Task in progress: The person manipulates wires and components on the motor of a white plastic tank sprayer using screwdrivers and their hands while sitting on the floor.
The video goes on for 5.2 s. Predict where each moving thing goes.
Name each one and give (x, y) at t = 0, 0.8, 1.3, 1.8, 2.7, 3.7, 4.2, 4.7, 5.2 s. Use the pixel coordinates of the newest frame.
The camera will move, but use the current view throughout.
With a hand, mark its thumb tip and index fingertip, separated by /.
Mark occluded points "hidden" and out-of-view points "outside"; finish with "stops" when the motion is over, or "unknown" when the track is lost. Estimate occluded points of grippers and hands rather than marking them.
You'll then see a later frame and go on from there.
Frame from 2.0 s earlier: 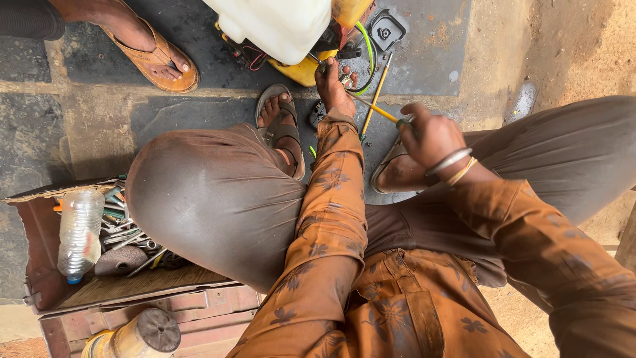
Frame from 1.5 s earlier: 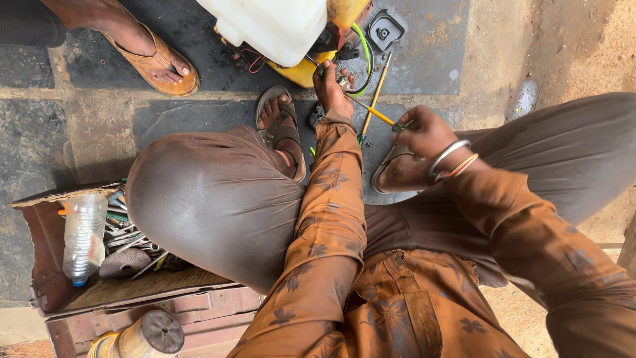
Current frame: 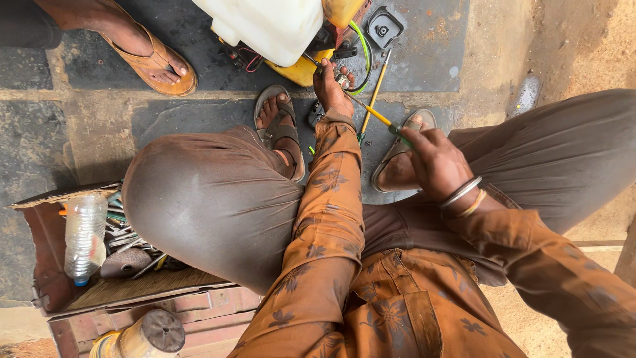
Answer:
screwdriver with green handle and yellow shaft: (386, 121) (387, 122) (388, 121) (389, 122) (386, 120) (391, 121) (382, 122) (381, 124) (370, 127)
right hand: (412, 149)/(408, 133) (418, 142)/(416, 131) (426, 136)/(413, 133) (413, 149)/(409, 131) (415, 125)/(399, 127) (419, 140)/(416, 131) (405, 151)/(392, 123) (396, 132)/(388, 122) (377, 150)/(376, 131)

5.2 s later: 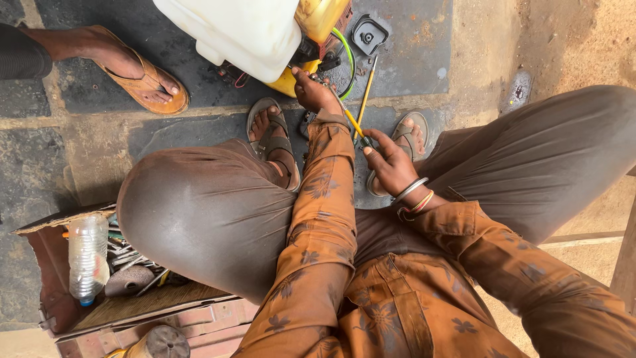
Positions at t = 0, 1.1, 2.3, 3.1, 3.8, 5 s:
screwdriver with green handle and yellow shaft: (358, 130) (375, 123) (381, 94) (375, 64) (375, 62) (376, 67)
small metal carburetor: (318, 81) (322, 81) (333, 85) (329, 77) stops
left hand: (300, 64)/(311, 67) (297, 66)/(315, 73) (315, 68)/(321, 72) (321, 63)/(324, 67) stops
right hand: (365, 153)/(364, 134) (393, 132)/(390, 127) (412, 110)/(409, 90) (394, 49)/(406, 11) (398, 53)/(402, 16) (395, 53)/(402, 17)

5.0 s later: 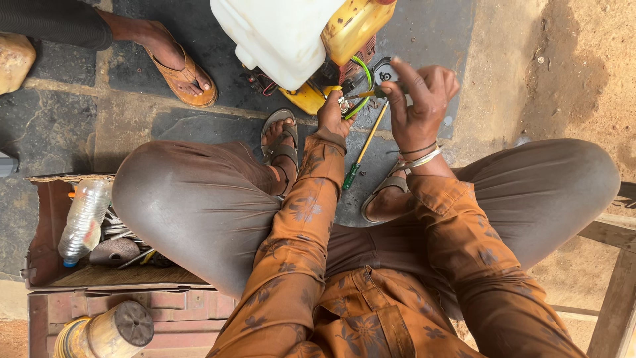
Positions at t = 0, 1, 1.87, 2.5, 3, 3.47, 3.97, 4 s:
screwdriver with green handle and yellow shaft: (374, 93) (369, 92) (364, 91) (395, 86) (392, 88) (378, 87) (376, 93) (377, 96)
left hand: (339, 89)/(342, 95) (342, 87)/(344, 93) (343, 88)/(345, 93) (340, 80)/(342, 82) (340, 78)/(341, 83) (338, 79)/(341, 81) (338, 84)/(341, 87) (338, 84)/(341, 87)
right hand: (391, 84)/(402, 56) (378, 94)/(391, 60) (381, 88)/(385, 67) (411, 79)/(452, 59) (411, 82)/(448, 63) (410, 84)/(429, 54) (392, 78)/(406, 69) (394, 85)/(407, 74)

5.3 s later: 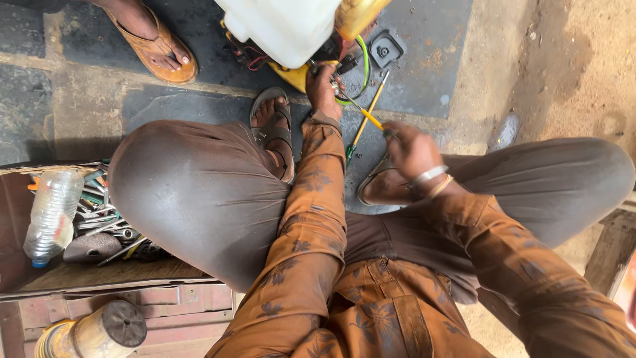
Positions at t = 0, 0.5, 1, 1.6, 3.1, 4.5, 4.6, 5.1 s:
screwdriver with green handle and yellow shaft: (378, 124) (378, 130) (376, 129) (370, 131) (378, 125) (361, 128) (357, 135) (358, 126)
small metal carburetor: (335, 84) (333, 85) (333, 82) (326, 90) (322, 88) (316, 93) stops
left hand: (331, 64)/(324, 64) (330, 68)/(324, 66) (329, 66)/(323, 63) (323, 68)/(318, 67) (319, 67)/(319, 74) (313, 73)/(308, 77) (313, 75)/(308, 76) (309, 72)/(307, 76)
right hand: (394, 141)/(390, 129) (392, 132)/(386, 137) (383, 140)/(385, 137) (380, 144)/(382, 133) (401, 152)/(401, 135) (372, 133)/(364, 129) (366, 137)/(364, 133) (366, 144)/(364, 132)

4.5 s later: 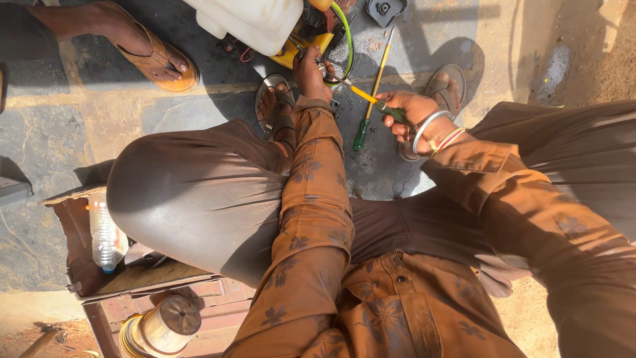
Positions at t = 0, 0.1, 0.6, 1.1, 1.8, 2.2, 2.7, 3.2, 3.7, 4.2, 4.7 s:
screwdriver with green handle and yellow shaft: (373, 100) (370, 110) (366, 102) (371, 102) (373, 102) (361, 121) (363, 118) (370, 73) (373, 14) (376, 8) (374, 6)
small metal carburetor: (323, 69) (322, 74) (319, 70) (319, 70) (320, 67) (318, 61) (319, 59) (334, 57) (341, 49) stops
left hand: (315, 48)/(312, 53) (315, 50)/(311, 52) (310, 48)/(310, 53) (311, 43)/(310, 49) (304, 39)/(310, 47) (283, 57)/(310, 45) (285, 59)/(312, 44) (315, 43)/(323, 44) (327, 39)/(331, 37) (331, 39)/(336, 38) (333, 39)/(336, 38)
right hand: (386, 104)/(378, 100) (380, 110)/(378, 105) (378, 120)/(374, 107) (385, 118)/(386, 101) (387, 108)/(382, 99) (368, 136)/(367, 121) (371, 133)/(368, 119) (407, 91)/(394, 58) outside outside outside

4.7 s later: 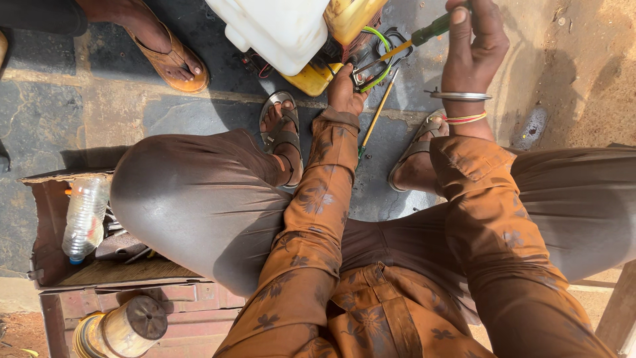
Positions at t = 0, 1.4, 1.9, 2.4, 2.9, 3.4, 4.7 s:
screwdriver with green handle and yellow shaft: (408, 44) (381, 132) (379, 136) (380, 133) (377, 134) (376, 134) (374, 139)
small metal carburetor: (357, 77) (339, 82) (340, 86) (338, 85) (337, 83) (339, 86) (342, 89)
left hand: (349, 65)/(351, 65) (324, 62)/(328, 63) (327, 64)/(330, 66) (326, 65)/(331, 67) (309, 67)/(329, 68) (335, 67)/(332, 68) (334, 69)/(330, 70)
right hand: (456, 14)/outside (399, 143)/(396, 138) (392, 147)/(394, 137) (390, 146)/(396, 138) (390, 149)/(391, 139) (389, 145)/(388, 142) (385, 144)/(382, 145)

